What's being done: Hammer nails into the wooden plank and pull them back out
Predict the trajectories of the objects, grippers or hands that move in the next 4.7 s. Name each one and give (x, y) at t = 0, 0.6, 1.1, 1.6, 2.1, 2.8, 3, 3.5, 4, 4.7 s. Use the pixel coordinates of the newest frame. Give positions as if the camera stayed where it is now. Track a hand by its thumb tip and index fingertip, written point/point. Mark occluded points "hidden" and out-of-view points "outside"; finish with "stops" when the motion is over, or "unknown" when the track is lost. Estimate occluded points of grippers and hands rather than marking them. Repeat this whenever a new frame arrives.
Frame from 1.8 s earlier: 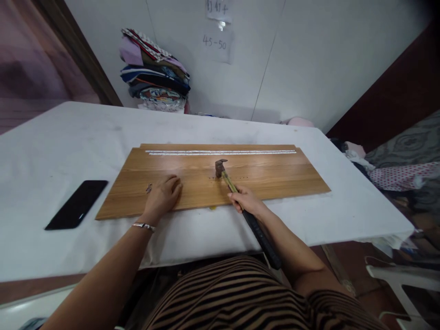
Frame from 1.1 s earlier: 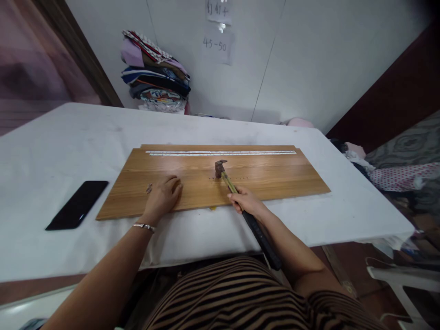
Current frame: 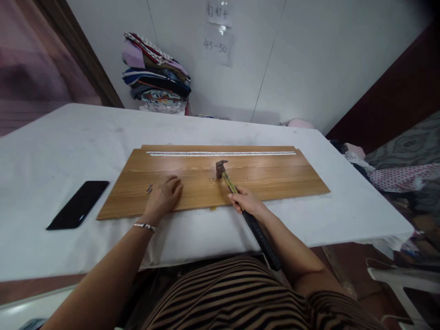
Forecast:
left hand: (181, 185)/(182, 182) (181, 185)/(182, 182) (181, 185)/(182, 183) (177, 185)/(176, 192) stops

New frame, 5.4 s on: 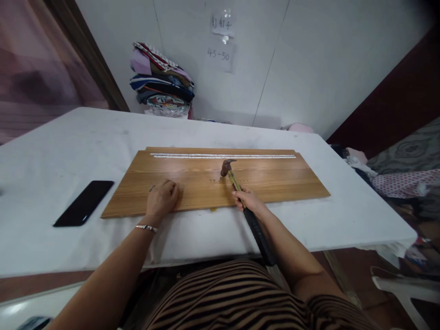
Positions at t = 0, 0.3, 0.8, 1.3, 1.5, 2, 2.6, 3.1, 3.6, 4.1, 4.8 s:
claw hammer with yellow and black handle: (248, 213) (252, 206) (264, 195) (263, 192) (263, 193) (260, 194) stops
small metal nail: hidden hidden hidden hidden hidden hidden hidden hidden hidden (199, 180) (219, 177)
left hand: (177, 185)/(176, 192) (164, 181)/(165, 182) (145, 188)/(148, 188) (151, 189)/(151, 191) (148, 190)/(150, 191) (151, 186)/(148, 189) (142, 182)/(140, 185) (142, 187)/(143, 189) (140, 190)/(142, 188) (192, 179)/(193, 180) (213, 177)/(212, 180)
right hand: (232, 194)/(233, 191) (239, 189)/(238, 185) (256, 180)/(256, 177) (260, 179)/(259, 175) (258, 179)/(258, 176) (256, 180)/(256, 176) stops

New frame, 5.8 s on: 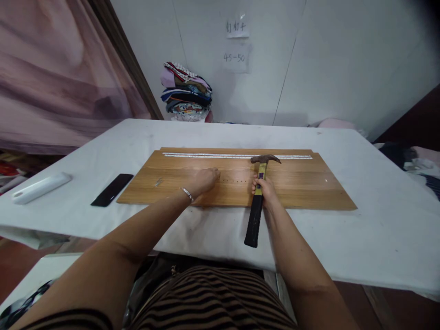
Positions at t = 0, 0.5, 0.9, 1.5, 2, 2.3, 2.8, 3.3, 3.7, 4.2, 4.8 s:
claw hammer with yellow and black handle: (258, 197) (258, 197) (258, 198) (251, 209) (246, 215) stops
right hand: (253, 180)/(257, 176) (253, 179)/(257, 176) (253, 181)/(256, 177) (238, 193)/(238, 188) (231, 198)/(231, 193) (230, 197)/(230, 193) (229, 197)/(230, 195) (229, 198)/(231, 196) stops

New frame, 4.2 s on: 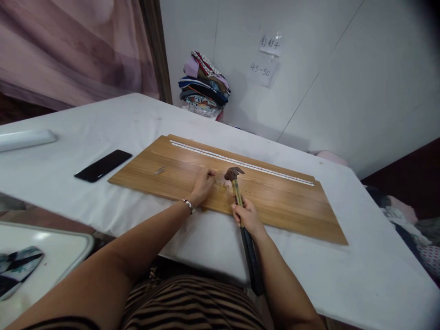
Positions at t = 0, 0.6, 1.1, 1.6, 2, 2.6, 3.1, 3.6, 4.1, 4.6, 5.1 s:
left hand: (211, 179)/(213, 177) (211, 180)/(213, 177) (206, 166)/(208, 163) (209, 168)/(209, 168) stops

